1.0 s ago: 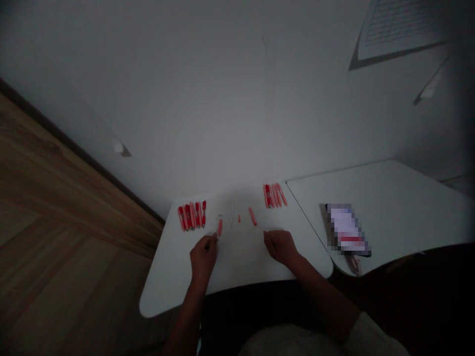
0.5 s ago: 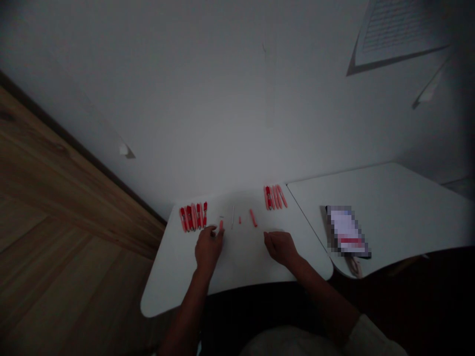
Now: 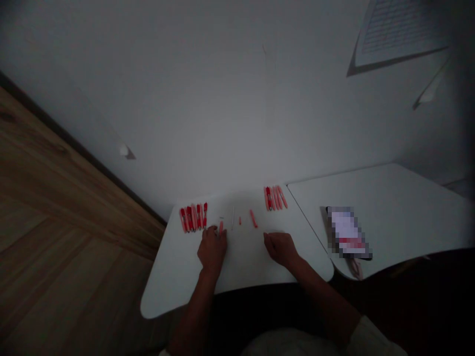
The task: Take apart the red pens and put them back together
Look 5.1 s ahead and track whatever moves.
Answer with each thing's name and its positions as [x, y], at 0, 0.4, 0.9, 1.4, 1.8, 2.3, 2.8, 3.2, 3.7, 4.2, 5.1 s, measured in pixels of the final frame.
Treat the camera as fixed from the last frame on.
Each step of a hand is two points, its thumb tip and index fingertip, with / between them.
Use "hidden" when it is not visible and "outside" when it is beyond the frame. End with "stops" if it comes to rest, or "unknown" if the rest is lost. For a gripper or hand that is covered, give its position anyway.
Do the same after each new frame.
small red pen clicker: [240, 222] hidden hidden hidden hidden hidden [241, 240] [243, 239] [244, 240] [244, 240] [248, 245]
left hand: [224, 231]/[217, 228] [244, 227]/[244, 218] [244, 228]/[248, 221] [244, 231]/[249, 224] [245, 250]/[254, 243] [244, 251]/[254, 244] [238, 245]/[242, 238] [240, 248]/[241, 237] [240, 248]/[241, 237] [243, 249]/[243, 234] [245, 249]/[249, 246]
right hand: [265, 236]/[270, 248] [264, 235]/[270, 247] [265, 235]/[269, 246] [265, 234]/[270, 246] [258, 241]/[259, 242] [254, 246]/[253, 244] [256, 242]/[255, 241] [252, 243]/[248, 240] [252, 244]/[248, 242] [252, 245]/[248, 245] [252, 246]/[250, 246]

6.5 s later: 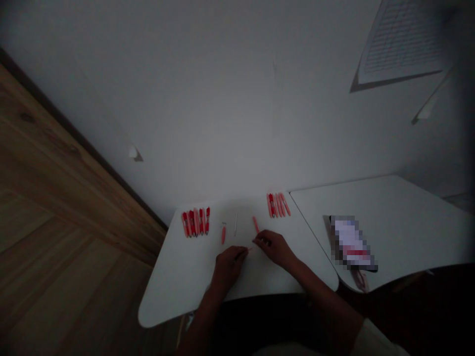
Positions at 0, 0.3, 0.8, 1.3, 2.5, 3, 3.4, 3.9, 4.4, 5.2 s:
translucent red upper pen barrel: [256, 224] [255, 223] [254, 224] [257, 239] [253, 242] [251, 246] [250, 247] [255, 235] [264, 230] [261, 230]
left hand: [245, 254]/[248, 251] [242, 251]/[245, 248] [242, 251]/[244, 248] [242, 251]/[245, 248] [238, 248]/[239, 242] [237, 246]/[237, 242] [237, 246]/[237, 243] [231, 246]/[232, 240] [225, 243]/[225, 238] [237, 227]/[235, 216]
right hand: [255, 242]/[257, 242] [256, 226]/[260, 223] [255, 229]/[255, 226] [257, 234]/[258, 226] [253, 244]/[253, 240] [251, 247]/[251, 245] [250, 249]/[248, 246] [254, 240]/[252, 238] [260, 234]/[262, 233] [257, 236]/[259, 233]

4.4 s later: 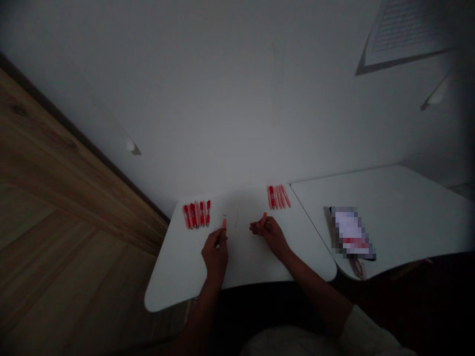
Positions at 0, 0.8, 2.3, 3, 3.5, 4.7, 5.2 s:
translucent red upper pen barrel: [263, 221] [260, 221] [250, 227] [247, 234] [247, 235] [243, 240] [242, 241]
thin white ink refill: [236, 216] hidden [224, 236] [227, 231] [228, 234] [234, 237] [235, 240]
left hand: [225, 234]/[225, 229] [237, 218]/[234, 208] [228, 237]/[227, 235] [218, 232]/[220, 231] [220, 233]/[222, 232] [231, 239]/[231, 235] [236, 241]/[234, 239]
right hand: [258, 225]/[261, 224] [256, 226]/[258, 224] [252, 233]/[249, 225] [249, 238]/[242, 231] [249, 238]/[243, 231] [246, 244]/[241, 238] [245, 245]/[239, 238]

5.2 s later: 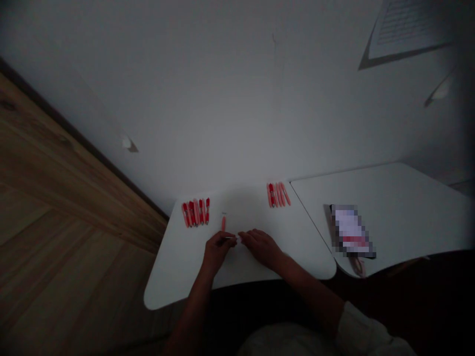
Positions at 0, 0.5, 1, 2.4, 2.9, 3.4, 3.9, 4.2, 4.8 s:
thin white ink refill: [235, 238] hidden hidden [242, 232] [241, 234] [242, 235] [243, 234] [243, 231] [244, 230]
small metal pen spring: [223, 213] [223, 213] hidden hidden hidden hidden hidden [238, 228] [238, 227]
left hand: [235, 239]/[234, 238] [225, 229]/[228, 227] [220, 212]/[226, 209] [230, 232]/[230, 227] [231, 232]/[231, 229] [233, 234]/[232, 233] [235, 234]/[235, 233] [228, 231]/[228, 229] [229, 227]/[227, 227]
right hand: [244, 243]/[239, 236] [252, 231]/[249, 229] [256, 228]/[252, 229] [249, 236]/[246, 235] [248, 238]/[245, 237] [247, 238]/[246, 237] [247, 237]/[245, 236] [249, 235]/[246, 234] [250, 234]/[246, 233]

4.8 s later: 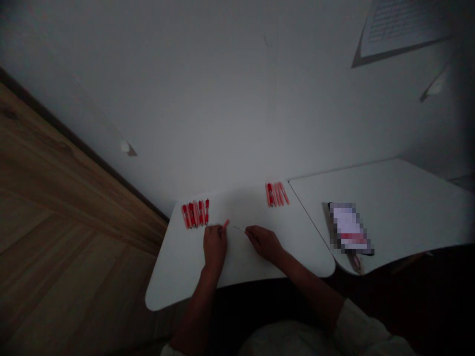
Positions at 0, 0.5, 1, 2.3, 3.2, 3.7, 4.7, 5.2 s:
translucent red lower pen barrel: [226, 225] [225, 225] [224, 228] [228, 231] [235, 236] stops
left hand: [227, 228]/[226, 228] [224, 230]/[222, 227] [218, 229]/[219, 228] [222, 230]/[223, 232] [231, 233]/[231, 235] [231, 233]/[231, 235] [233, 235]/[233, 236] [234, 236]/[233, 234]

